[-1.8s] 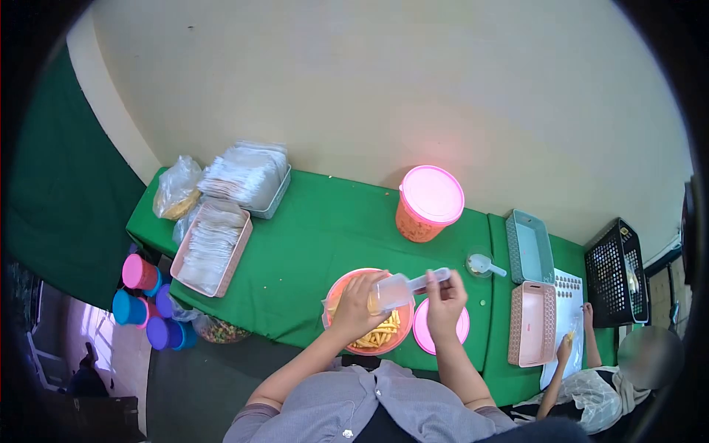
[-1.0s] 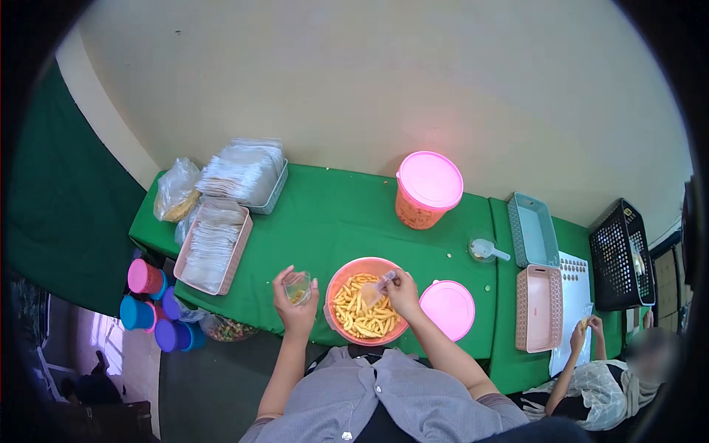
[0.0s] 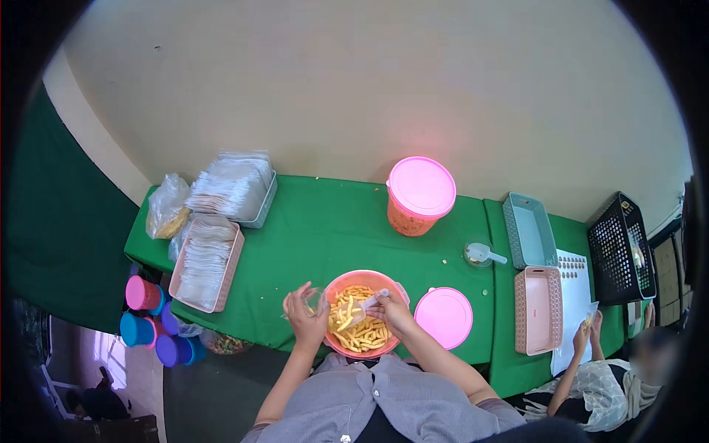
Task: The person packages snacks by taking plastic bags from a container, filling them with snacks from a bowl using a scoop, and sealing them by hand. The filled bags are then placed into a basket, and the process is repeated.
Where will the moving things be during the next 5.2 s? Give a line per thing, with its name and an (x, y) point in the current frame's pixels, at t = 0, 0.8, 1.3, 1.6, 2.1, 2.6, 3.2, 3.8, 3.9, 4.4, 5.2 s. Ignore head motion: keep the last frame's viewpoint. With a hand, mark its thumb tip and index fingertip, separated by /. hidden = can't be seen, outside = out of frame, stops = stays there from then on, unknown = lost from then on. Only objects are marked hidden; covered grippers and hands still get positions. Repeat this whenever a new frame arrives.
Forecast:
large translucent plastic scoop: (354, 312) (403, 296) (402, 293) (400, 296) (394, 300) (389, 303) (394, 301) (413, 282) (416, 281) (389, 301) (389, 301)
clear zip snack bag: (311, 305) (350, 311) (354, 313) (353, 315) (351, 316) (347, 316) (345, 316) (344, 302) (348, 310) (346, 315) (367, 329)
left hand: (326, 302)/(309, 286) (371, 321)/(358, 285) (382, 325)/(371, 289) (385, 326)/(375, 291) (384, 327)/(373, 290) (382, 328)/(374, 289) (376, 326)/(371, 291) (357, 307)/(336, 278) (352, 305)/(340, 277) (309, 299)/(318, 272) (363, 313)/(366, 309)
right hand: (378, 293)/(374, 294) (437, 267)/(435, 272) (437, 275)/(436, 281) (428, 278)/(428, 284) (415, 291)/(417, 295) (408, 300)/(412, 303) (425, 288)/(420, 292) (453, 278)/(447, 279) (459, 276)/(453, 278) (405, 299)/(415, 283) (375, 313)/(374, 310)

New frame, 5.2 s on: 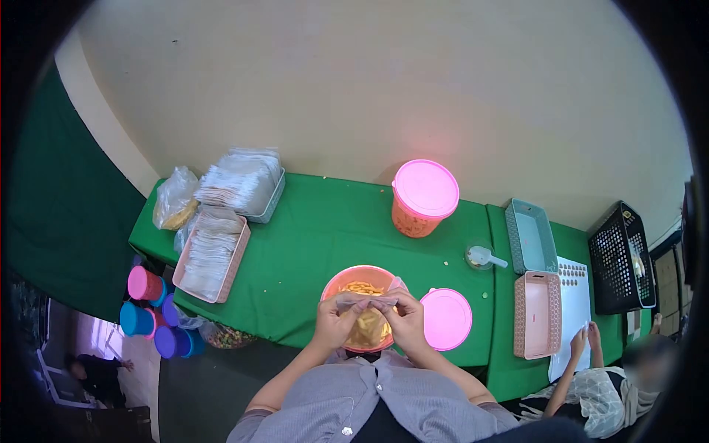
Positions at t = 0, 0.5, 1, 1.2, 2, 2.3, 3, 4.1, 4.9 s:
clear zip snack bag: (368, 319) (364, 315) (369, 321) (379, 334) (406, 313) (440, 322) (537, 374) (526, 315) (526, 315)
open orange snack tub: (364, 308) (364, 308) (364, 308) (364, 308) (364, 308) (364, 308) (396, 291) (402, 296) (351, 299)
left hand: (365, 303)/(368, 300) (341, 289)/(350, 281) (360, 308)/(369, 301) (365, 312)/(375, 304) (407, 331)/(409, 303) (379, 299)/(372, 262) (379, 251)/(381, 242) (385, 262)/(396, 251) (333, 262)/(340, 250)
right hand: (377, 304)/(375, 301) (392, 298)/(386, 296) (376, 303)/(380, 289) (386, 306)/(381, 303) (411, 320)/(413, 309) (458, 317)/(451, 311) (526, 381)/(542, 379) (517, 314)/(529, 305) (312, 326)/(331, 316)

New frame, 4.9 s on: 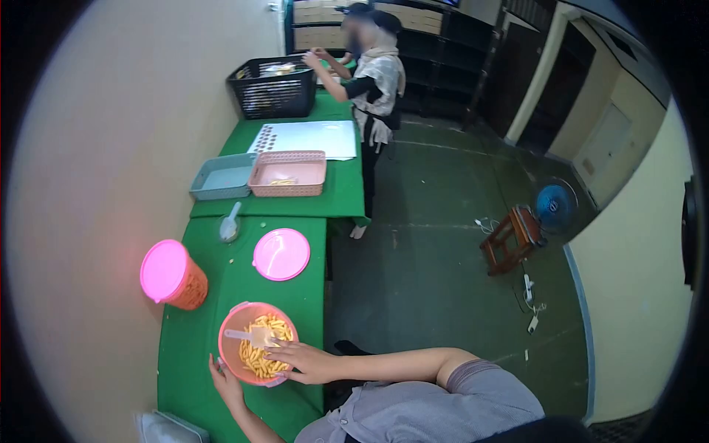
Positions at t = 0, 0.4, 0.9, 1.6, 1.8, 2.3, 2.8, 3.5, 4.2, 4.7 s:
clear zip snack bag: hidden hidden hidden hidden hidden outside outside (242, 405) (255, 319) (239, 318)
left hand: (222, 361)/(213, 356) outside outside outside outside outside outside (247, 405)/(242, 410) (261, 317)/(234, 310) (228, 312)/(226, 316)
right hand: (282, 374)/(267, 355) (252, 419)/(236, 411) outside outside outside outside outside (233, 393)/(233, 395) (254, 301)/(246, 296) (262, 322)/(232, 313)

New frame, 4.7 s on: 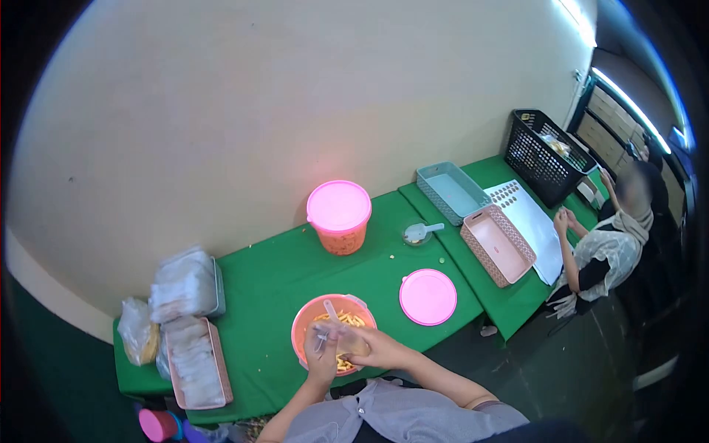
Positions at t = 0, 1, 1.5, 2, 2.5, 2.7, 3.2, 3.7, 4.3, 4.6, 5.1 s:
large translucent plastic scoop: (333, 315) (336, 320) (343, 320) (345, 323) (341, 332) (336, 337) (331, 329) (329, 331) (369, 306) (364, 304) (358, 297)
clear zip snack bag: (338, 339) (263, 334) (284, 339) (292, 339) (289, 344) (289, 345) (289, 345) (261, 347) (329, 330) (330, 328) (333, 321)
left hand: (337, 331)/(333, 327) (278, 337)/(262, 316) (295, 346)/(283, 325) (301, 343)/(287, 326) (298, 343)/(286, 333) (298, 344)/(289, 335) (297, 345)/(289, 334) (270, 336)/(247, 328) (344, 340)/(324, 309) (346, 341)/(329, 308) (347, 328)/(334, 300)
right hand: (346, 357)/(339, 327) (328, 327)/(327, 321) (342, 321)/(347, 317) (355, 335)/(355, 333) (337, 339)/(349, 339) (332, 337)/(343, 339) (331, 313)/(329, 319) (347, 303)/(342, 308) (391, 266)/(382, 267) (382, 271)/(377, 271) (375, 272)/(370, 270)

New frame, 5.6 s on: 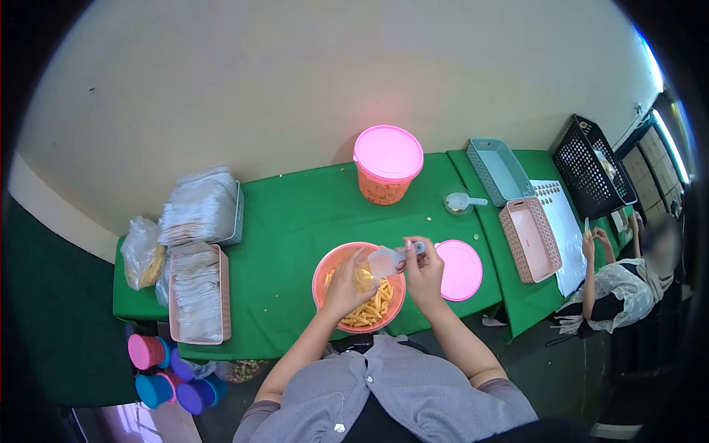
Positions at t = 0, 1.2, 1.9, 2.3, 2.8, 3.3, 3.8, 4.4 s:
large translucent plastic scoop: (389, 260) (354, 265) (359, 287) (352, 294) (350, 290) (376, 282) (382, 273) (386, 269)
clear zip snack bag: (361, 278) (279, 284) (285, 293) (287, 293) (267, 292) (293, 286) (305, 285) (337, 296)
left hand: (376, 287)/(365, 255) (275, 272)/(246, 250) (278, 279)/(266, 259) (283, 282)/(271, 259) (262, 280)/(248, 260) (293, 284)/(268, 254) (317, 288)/(289, 258) (355, 308)/(342, 268)
right hand: (408, 246)/(404, 243) (356, 257)/(352, 259) (357, 274)/(353, 281) (350, 278)/(348, 285) (365, 265)/(359, 273) (404, 258)/(395, 264) (414, 250)/(405, 255) (421, 244)/(409, 248)

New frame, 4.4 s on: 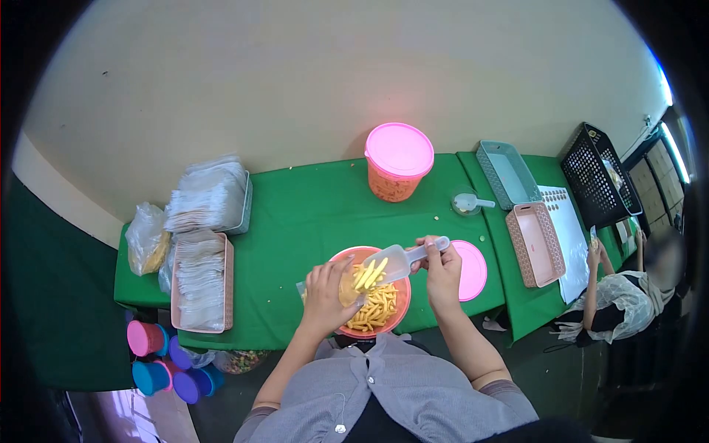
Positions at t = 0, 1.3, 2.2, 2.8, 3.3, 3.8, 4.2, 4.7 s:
large translucent plastic scoop: (394, 262) hidden hidden hidden hidden hidden (351, 283) (351, 283)
clear zip snack bag: (345, 288) (356, 305) (365, 290) (372, 300) (370, 300) (382, 291) (456, 294) (511, 301)
left hand: (362, 301)/(351, 260) (352, 288)/(357, 268) (381, 306)/(372, 270) (371, 287)/(372, 270) (350, 279)/(363, 268) (377, 281)/(378, 276) (440, 273)/(445, 272) (508, 280)/(508, 278)
right hand: (431, 239)/(419, 243) (374, 288)/(372, 265) (384, 281)/(387, 278) (388, 274)/(390, 274) (389, 275)/(391, 274) (390, 281)/(391, 275) (472, 276)/(466, 276) (522, 266)/(529, 258)

